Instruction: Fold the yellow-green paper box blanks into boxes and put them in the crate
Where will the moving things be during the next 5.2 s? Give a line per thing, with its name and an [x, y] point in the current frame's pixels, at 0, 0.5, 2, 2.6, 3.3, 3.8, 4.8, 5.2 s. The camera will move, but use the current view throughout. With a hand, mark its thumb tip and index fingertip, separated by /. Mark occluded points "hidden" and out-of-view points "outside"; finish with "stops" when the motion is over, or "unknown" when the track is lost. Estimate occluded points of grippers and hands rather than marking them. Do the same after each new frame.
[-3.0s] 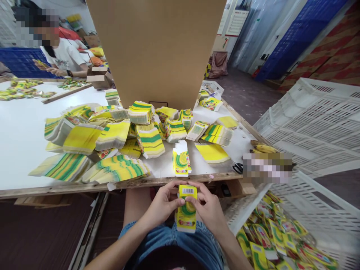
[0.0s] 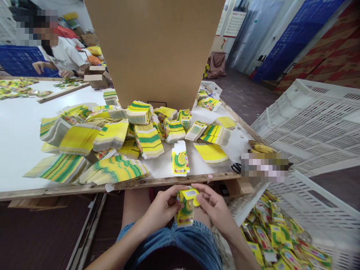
yellow-green paper box: [180, 160] [180, 160] [182, 195] [183, 192] [188, 212] [188, 201] [254, 204] hidden
yellow-green paper box: hidden hidden [177, 158] [177, 158] [177, 158] [177, 158] [178, 158] [186, 165]
left hand: [185, 207]/[189, 190] [189, 207]/[188, 189] [182, 203]/[191, 189] [181, 193]/[176, 178] [187, 215]/[187, 187] [185, 205]/[189, 185] [182, 184]/[186, 168] [176, 180]/[184, 176]
right hand: [197, 194]/[193, 186] [190, 194]/[189, 189] [190, 199]/[190, 195] [187, 198]/[192, 188] [197, 195]/[193, 191] [188, 197]/[189, 185] [241, 193]/[241, 186] [206, 185]/[199, 185]

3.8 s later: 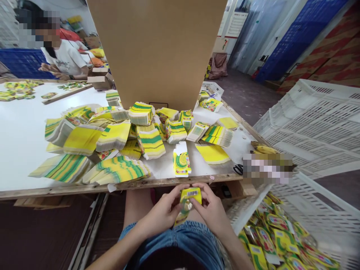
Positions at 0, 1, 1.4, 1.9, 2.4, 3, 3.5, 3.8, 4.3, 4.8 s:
yellow-green paper box: [190, 202] [257, 206] hidden hidden hidden hidden hidden hidden hidden hidden
yellow-green paper box: [181, 160] [180, 159] [188, 166] [189, 194] [183, 191] [186, 201] [184, 206] [186, 202] [205, 207] hidden
yellow-green paper box: hidden hidden [178, 158] [178, 158] [178, 158] [178, 158] [178, 158] [178, 158] [178, 158] [192, 171]
left hand: [187, 206]/[191, 186] [184, 185]/[187, 169] [178, 181]/[185, 177] [187, 194]/[196, 183] [187, 190]/[189, 187] [187, 200]/[186, 184] [187, 202]/[188, 185] [188, 201]/[191, 184] [200, 202]/[200, 183] [180, 184]/[189, 181]
right hand: [190, 198]/[191, 186] [243, 194]/[243, 188] [208, 187]/[201, 186] [196, 198]/[196, 193] [189, 200]/[188, 199] [193, 197]/[192, 184] [201, 192]/[193, 187] [190, 195]/[190, 187] [214, 194]/[211, 187] [209, 189]/[201, 188]

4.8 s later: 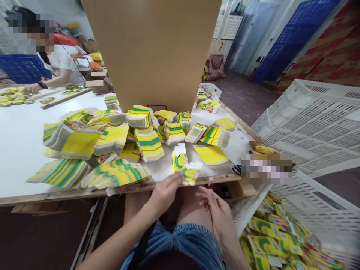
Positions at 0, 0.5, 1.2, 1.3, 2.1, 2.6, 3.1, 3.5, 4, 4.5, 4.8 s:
yellow-green paper box: [190, 173] [186, 200] [183, 195] [185, 202] [186, 210] [191, 216] [291, 230] hidden hidden hidden hidden
yellow-green paper box: [179, 158] [179, 158] [179, 158] [179, 158] [179, 158] [179, 158] [180, 162] [182, 162] [191, 189] [188, 194] [190, 198]
left hand: [179, 186]/[188, 183] [184, 196]/[193, 188] [184, 198]/[178, 180] [185, 204]/[182, 183] [188, 211]/[191, 192] [195, 213]/[195, 192] [180, 180]/[183, 169] [172, 176]/[179, 173] [184, 192]/[189, 179] [189, 190]/[192, 188] [189, 202]/[185, 180]
right hand: [208, 191]/[201, 190] [192, 203]/[191, 199] [190, 201]/[195, 191] [193, 201]/[196, 186] [195, 203]/[194, 191] [199, 198]/[196, 189] [237, 201]/[239, 192] [203, 189]/[195, 191] [199, 196]/[199, 191] [193, 199]/[192, 200] [196, 199]/[200, 182]

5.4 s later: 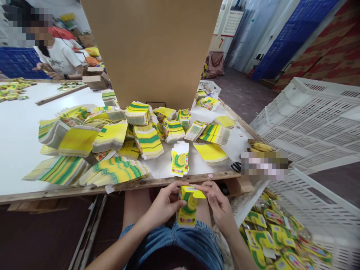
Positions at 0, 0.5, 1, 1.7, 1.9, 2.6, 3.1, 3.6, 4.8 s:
yellow-green paper box: [188, 205] [191, 209] [263, 207] hidden hidden hidden hidden hidden hidden
yellow-green paper box: [179, 160] [179, 160] [180, 158] [198, 176] [187, 191] [187, 189] [188, 208] [188, 203] hidden
left hand: [190, 206]/[190, 186] [192, 206]/[191, 185] [181, 180]/[184, 167] [181, 200]/[191, 193] [182, 195]/[186, 178] [187, 188]/[185, 178] [190, 208]/[187, 184] [190, 202]/[192, 183] [178, 175]/[184, 174]
right hand: [202, 192]/[194, 188] [194, 193]/[194, 187] [243, 197]/[247, 191] [201, 186]/[197, 186] [196, 194]/[194, 190] [190, 194]/[192, 196] [198, 193]/[194, 196] [194, 195]/[194, 185] [214, 189]/[210, 190]

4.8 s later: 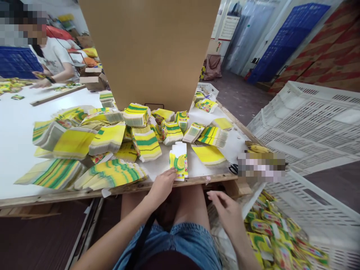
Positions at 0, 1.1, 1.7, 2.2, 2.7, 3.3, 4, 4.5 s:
yellow-green paper box: [178, 163] [178, 188] [180, 192] [180, 209] [181, 210] hidden hidden hidden
yellow-green paper box: hidden hidden [175, 161] [175, 161] [175, 161] [177, 162] [189, 203] [186, 197]
left hand: [176, 178]/[182, 177] [178, 185]/[185, 182] [181, 196]/[177, 176] [182, 205]/[183, 184] [184, 205]/[182, 185] [180, 179]/[180, 169] [186, 199]/[193, 188] [186, 194]/[183, 185]
right hand: [212, 192]/[208, 193] [186, 191]/[184, 190] [187, 193]/[190, 178] [196, 190]/[188, 186] [187, 191]/[186, 186] unknown

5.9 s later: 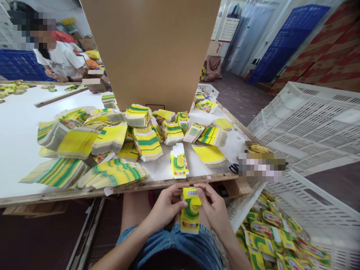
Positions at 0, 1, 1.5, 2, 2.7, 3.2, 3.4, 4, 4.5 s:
yellow-green paper box: [179, 162] [194, 179] [189, 194] [189, 192] [191, 212] [186, 203] [190, 207] hidden hidden
yellow-green paper box: hidden [179, 161] [179, 161] [179, 161] [179, 161] [179, 161] [179, 161] [179, 161] [190, 200]
left hand: [191, 204]/[190, 187] [180, 194]/[188, 191] [187, 197]/[197, 190] [187, 192]/[181, 177] [189, 208]/[190, 188] [189, 203]/[191, 184] [191, 205]/[191, 186] [174, 176]/[180, 173] [186, 194]/[193, 185]
right hand: [196, 191]/[193, 188] [202, 185]/[197, 185] [194, 198]/[192, 196] [192, 198]/[196, 190] [201, 193]/[195, 187] [191, 196]/[191, 186] [193, 194]/[191, 186] [217, 195]/[215, 195] [197, 202]/[199, 198]

